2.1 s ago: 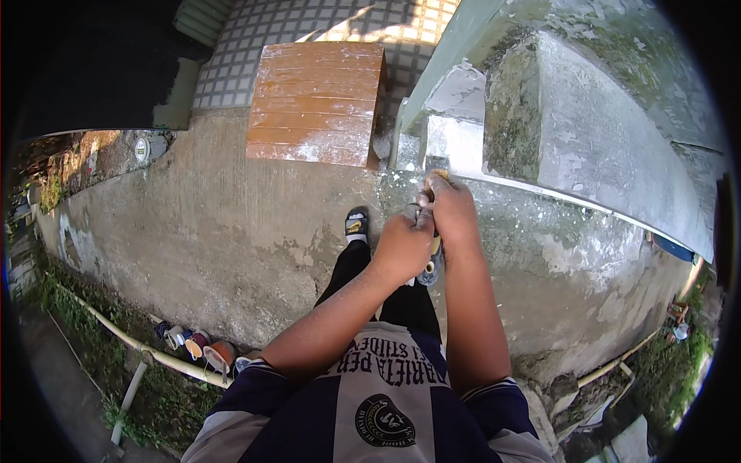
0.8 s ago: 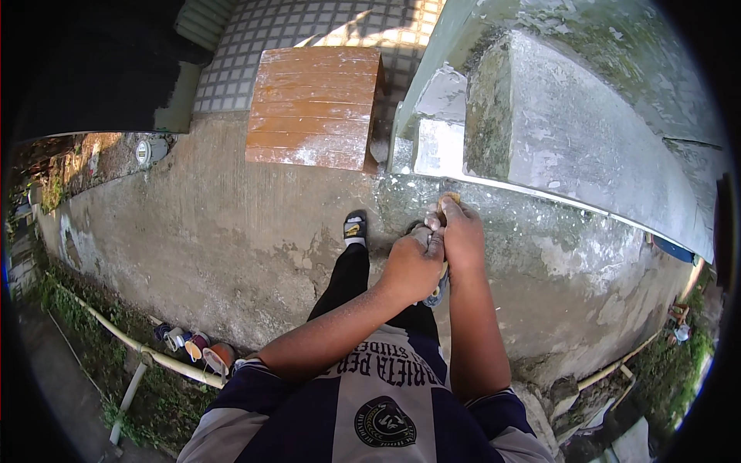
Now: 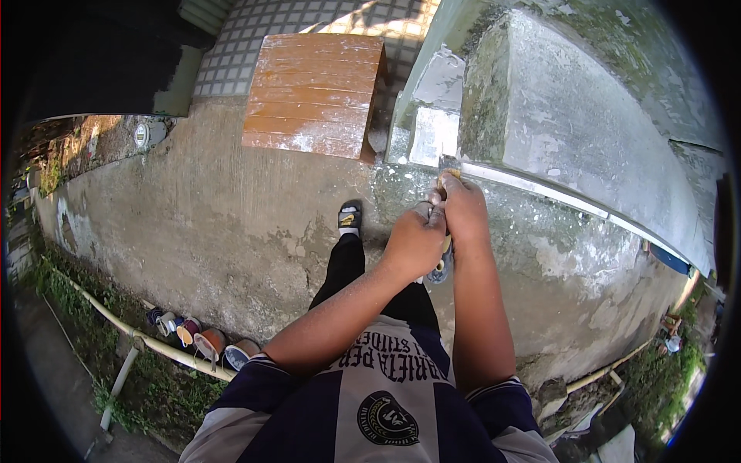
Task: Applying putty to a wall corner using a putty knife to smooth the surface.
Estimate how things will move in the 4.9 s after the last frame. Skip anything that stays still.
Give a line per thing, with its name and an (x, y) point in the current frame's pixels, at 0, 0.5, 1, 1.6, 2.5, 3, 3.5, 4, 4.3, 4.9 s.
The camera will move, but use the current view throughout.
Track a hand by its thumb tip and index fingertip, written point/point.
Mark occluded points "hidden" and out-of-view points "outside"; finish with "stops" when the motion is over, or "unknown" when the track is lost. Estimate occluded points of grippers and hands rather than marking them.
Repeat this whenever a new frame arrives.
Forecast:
putty knife with yellow and black handle: (445, 203) (452, 184) (450, 177) (449, 190) (451, 182) (449, 182) (447, 181) (442, 181) (452, 162) (439, 201)
left hand: (441, 209)/(438, 221) (446, 187)/(441, 207) (444, 179)/(441, 203) (441, 189)/(438, 211) (446, 178)/(441, 201) (442, 190)/(439, 211) (443, 191)/(439, 213) (436, 190)/(434, 208) (437, 170)/(435, 191) (439, 207)/(431, 227)
right hand: (446, 171)/(435, 181) (446, 155)/(439, 165) (449, 152)/(442, 163) (443, 157)/(435, 166) (447, 147)/(441, 149) (445, 158)/(437, 167) (441, 159)/(435, 167) (438, 150)/(433, 155) (440, 136)/(434, 142) (436, 169)/(428, 179)

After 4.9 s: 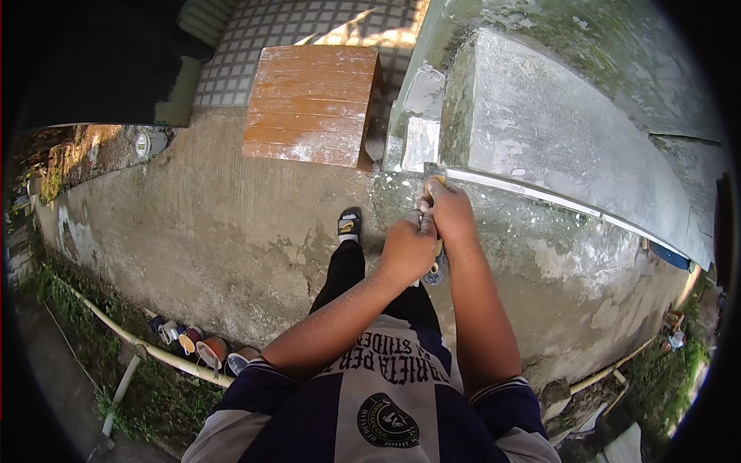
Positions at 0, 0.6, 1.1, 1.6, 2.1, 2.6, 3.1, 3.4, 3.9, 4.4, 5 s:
putty knife with yellow and black handle: (433, 206) (445, 176) (440, 178) (430, 193) (432, 219) (435, 222) (443, 214) (442, 203) (444, 206) (449, 187) (443, 194)
left hand: (433, 211)/(427, 231) (439, 180)/(436, 202) (434, 187)/(432, 207) (430, 194)/(427, 212) (428, 229)/(427, 244) (427, 237)/(427, 244) (438, 227)/(437, 233) (441, 217)/(438, 232) (442, 213)/(438, 228) (445, 184)/(440, 202) (443, 200)/(435, 220)
right hand: (430, 175)/(422, 184) (440, 149)/(434, 156) (436, 155)/(431, 160) (426, 164)/(422, 170) (430, 190)/(421, 201) (435, 196)/(425, 206) (443, 189)/(435, 197) (442, 179)/(436, 188) (444, 174)/(435, 188) (444, 159)/(441, 162) (437, 176)/(437, 177)

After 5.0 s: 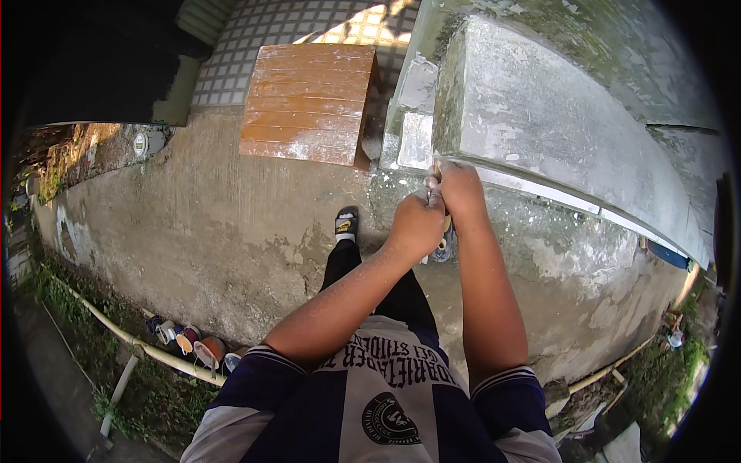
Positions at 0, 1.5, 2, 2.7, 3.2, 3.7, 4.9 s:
putty knife with yellow and black handle: (440, 191) (439, 183) (438, 177) (417, 193) (417, 216) (409, 213) (409, 207)
left hand: (440, 197)/(432, 217) (435, 173)/(434, 195) (434, 168)/(435, 180) (416, 193)/(414, 202) (410, 217)/(413, 221) (402, 216)/(396, 221) (414, 197)/(412, 208)
right hand: (434, 173)/(434, 174) (434, 148)/(430, 156) (432, 139)/(432, 140) (421, 163)/(408, 174) (427, 187)/(417, 189) (432, 186)/(416, 192) (437, 169)/(425, 183)

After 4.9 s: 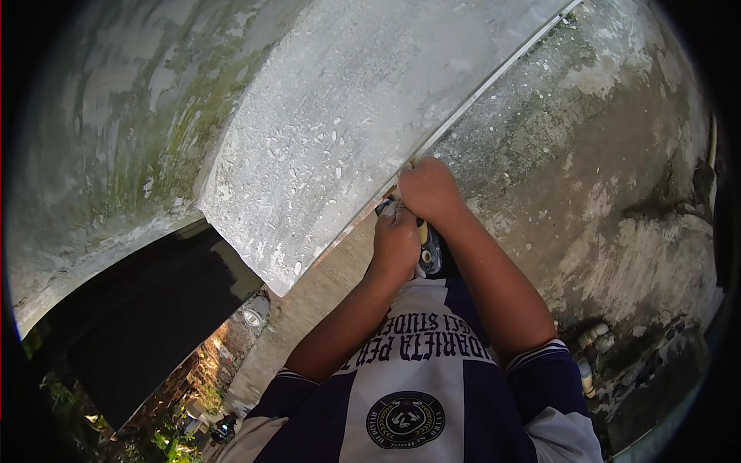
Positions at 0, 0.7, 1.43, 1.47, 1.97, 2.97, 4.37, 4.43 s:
putty knife with yellow and black handle: (418, 214) (414, 212) (408, 203) (407, 199) (405, 199) (423, 209) (440, 180) (438, 179)
left hand: (410, 208)/(422, 211) (405, 203)/(417, 205) (399, 189)/(411, 193) (398, 186)/(411, 190) (395, 183)/(406, 187) (414, 211)/(425, 217) (437, 191)/(445, 203) (438, 192)/(445, 199)
right hand: (403, 167)/(413, 180) (399, 166)/(410, 180) (398, 164)/(401, 167) (396, 164)/(400, 166) (391, 161)/(397, 165) (407, 170)/(418, 183) (418, 158)/(433, 172) (417, 156)/(430, 171)

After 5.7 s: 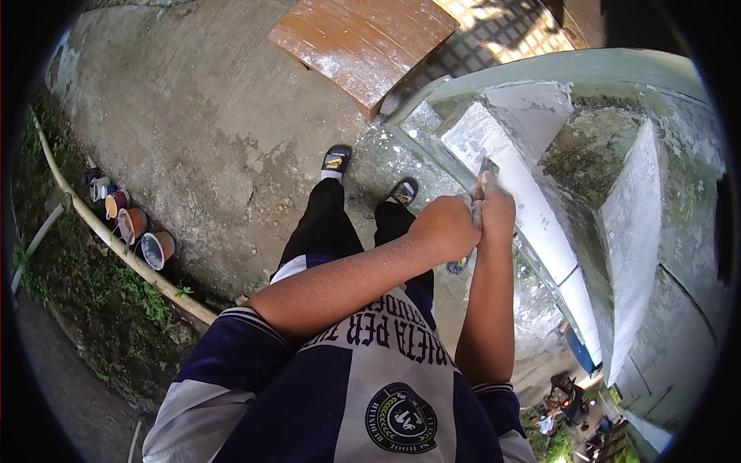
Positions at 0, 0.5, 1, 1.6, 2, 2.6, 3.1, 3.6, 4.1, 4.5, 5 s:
putty knife with yellow and black handle: (477, 199) (486, 195) (499, 186) (506, 176) (500, 182) (500, 173) (497, 188) (501, 183) (497, 191) (487, 203) (495, 190)
left hand: (476, 216)/(465, 218) (481, 222)/(470, 224) (498, 212)/(484, 214) (508, 197)/(497, 205) (508, 209)/(494, 216) (504, 195)/(489, 206) (501, 211)/(488, 219) (496, 211)/(486, 214) (498, 214)/(483, 219) (488, 223)/(471, 226) (496, 209)/(478, 214)
right hand: (490, 171)/(478, 183) (496, 167)/(481, 177) (500, 165)/(489, 181) (504, 145)/(497, 169) (497, 154)/(490, 178) (498, 135)/(489, 162) (500, 159)/(490, 181) (506, 154)/(494, 167) (505, 163)/(491, 178) (497, 170)/(482, 185) (500, 158)/(491, 171)

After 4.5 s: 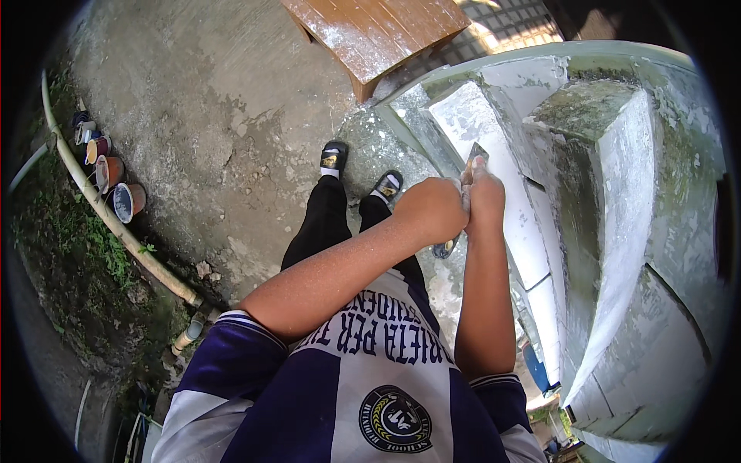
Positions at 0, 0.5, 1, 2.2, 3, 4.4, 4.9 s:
putty knife with yellow and black handle: (467, 185) (477, 174) (483, 158) (485, 163) (470, 174) (446, 168) (440, 168)
left hand: (465, 204)/(447, 206) (475, 190)/(456, 194) (479, 178)/(461, 182) (475, 179)/(456, 183) (467, 184)/(448, 191) (444, 180)/(425, 185) (439, 178)/(418, 186)
right hand: (482, 155)/(464, 168) (487, 144)/(475, 157) (494, 129)/(476, 145) (492, 147)/(485, 146) (483, 149)/(478, 149) (462, 142)/(448, 158) (457, 142)/(447, 159)

